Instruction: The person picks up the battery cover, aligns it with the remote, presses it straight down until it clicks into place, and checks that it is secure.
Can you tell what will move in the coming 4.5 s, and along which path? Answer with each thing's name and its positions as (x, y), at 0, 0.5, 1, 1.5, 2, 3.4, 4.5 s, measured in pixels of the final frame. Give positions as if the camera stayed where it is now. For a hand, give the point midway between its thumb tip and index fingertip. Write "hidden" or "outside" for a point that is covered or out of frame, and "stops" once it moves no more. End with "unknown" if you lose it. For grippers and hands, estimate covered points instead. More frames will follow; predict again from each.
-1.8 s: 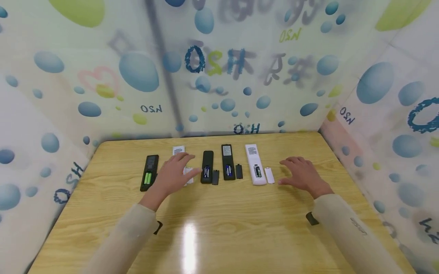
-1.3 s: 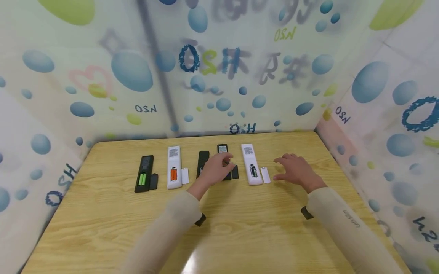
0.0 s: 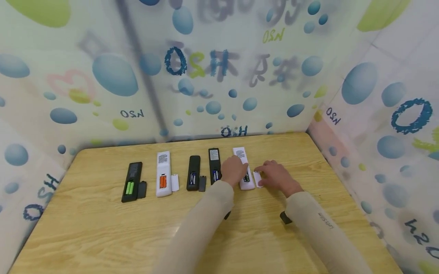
white remote control: (244, 167) (245, 166) (247, 167) (244, 162) (229, 168) (213, 178) (213, 178)
white battery cover: (258, 179) (260, 179) (262, 180) (263, 178) (254, 185) (218, 195) (214, 194)
left hand: (240, 166) (240, 167) (238, 162) (237, 157) (223, 165) (207, 172) (208, 172)
right hand: (253, 178) (257, 177) (259, 176) (260, 173) (251, 180) (216, 190) (210, 188)

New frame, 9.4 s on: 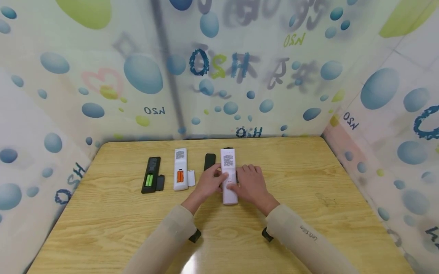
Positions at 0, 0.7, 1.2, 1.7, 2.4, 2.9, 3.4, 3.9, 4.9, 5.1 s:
white remote control: (229, 177) (229, 176) (234, 174) (250, 171) (266, 174) (268, 177) (268, 178) (266, 179) stops
white battery cover: (230, 192) (230, 191) (234, 189) (251, 185) (268, 188) (270, 190) (269, 190) (268, 191) hidden hidden
left hand: (224, 169) (224, 169) (227, 167) (243, 164) (259, 168) (262, 172) (261, 171) (257, 173) (223, 160) (221, 159)
right hand: (229, 178) (229, 177) (238, 175) (260, 173) (274, 171) (277, 172) (277, 173) (275, 175) (247, 177) (243, 176)

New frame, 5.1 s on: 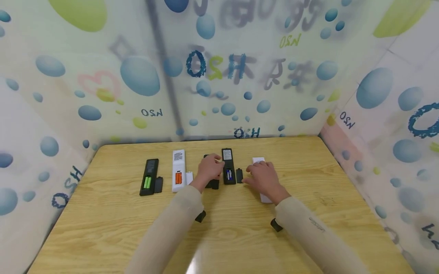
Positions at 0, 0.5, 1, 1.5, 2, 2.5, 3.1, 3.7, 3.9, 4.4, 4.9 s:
black remote with white label: (228, 166) (228, 166) (228, 166) (229, 165) (230, 165) (231, 165) (232, 161) (232, 163) (230, 169) (224, 178) (225, 179)
black battery cover: (239, 176) (239, 176) (239, 176) (239, 175) (239, 175) (240, 176) (245, 174) (246, 178) (245, 182) (241, 189) (240, 190)
left hand: (219, 160) (221, 159) (224, 162) (224, 164) (225, 164) (224, 160) (225, 153) (225, 155) (224, 161) (218, 171) (219, 172)
right hand: (241, 177) (238, 174) (236, 175) (235, 174) (236, 175) (236, 174) (241, 169) (242, 173) (241, 177) (237, 183) (236, 185)

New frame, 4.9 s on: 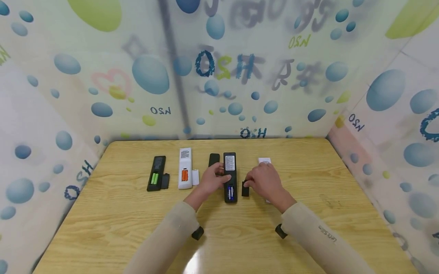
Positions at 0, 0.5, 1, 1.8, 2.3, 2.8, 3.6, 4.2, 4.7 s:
black battery cover: (246, 189) (238, 192) (232, 191) stops
right hand: (242, 184) (234, 186) (226, 185) (225, 189) (226, 189) (227, 187) (231, 180) stops

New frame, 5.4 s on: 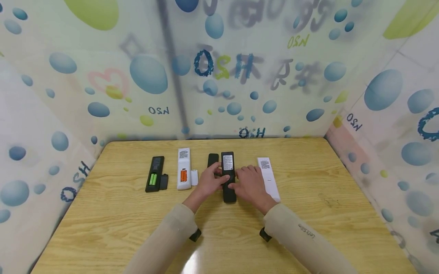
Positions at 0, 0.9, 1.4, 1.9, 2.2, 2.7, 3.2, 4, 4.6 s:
black remote with white label: (228, 177) (228, 177) (228, 176) (234, 175) (242, 176) (248, 177) stops
black battery cover: (230, 191) (229, 191) (229, 191) (235, 190) (243, 190) (249, 190) stops
left hand: (223, 170) (222, 170) (222, 169) (228, 167) (235, 168) (242, 169) (242, 172) (240, 171) (231, 163)
right hand: (229, 182) (228, 183) (229, 182) (239, 177) (249, 175) (257, 175) (258, 177) (257, 178) (252, 179)

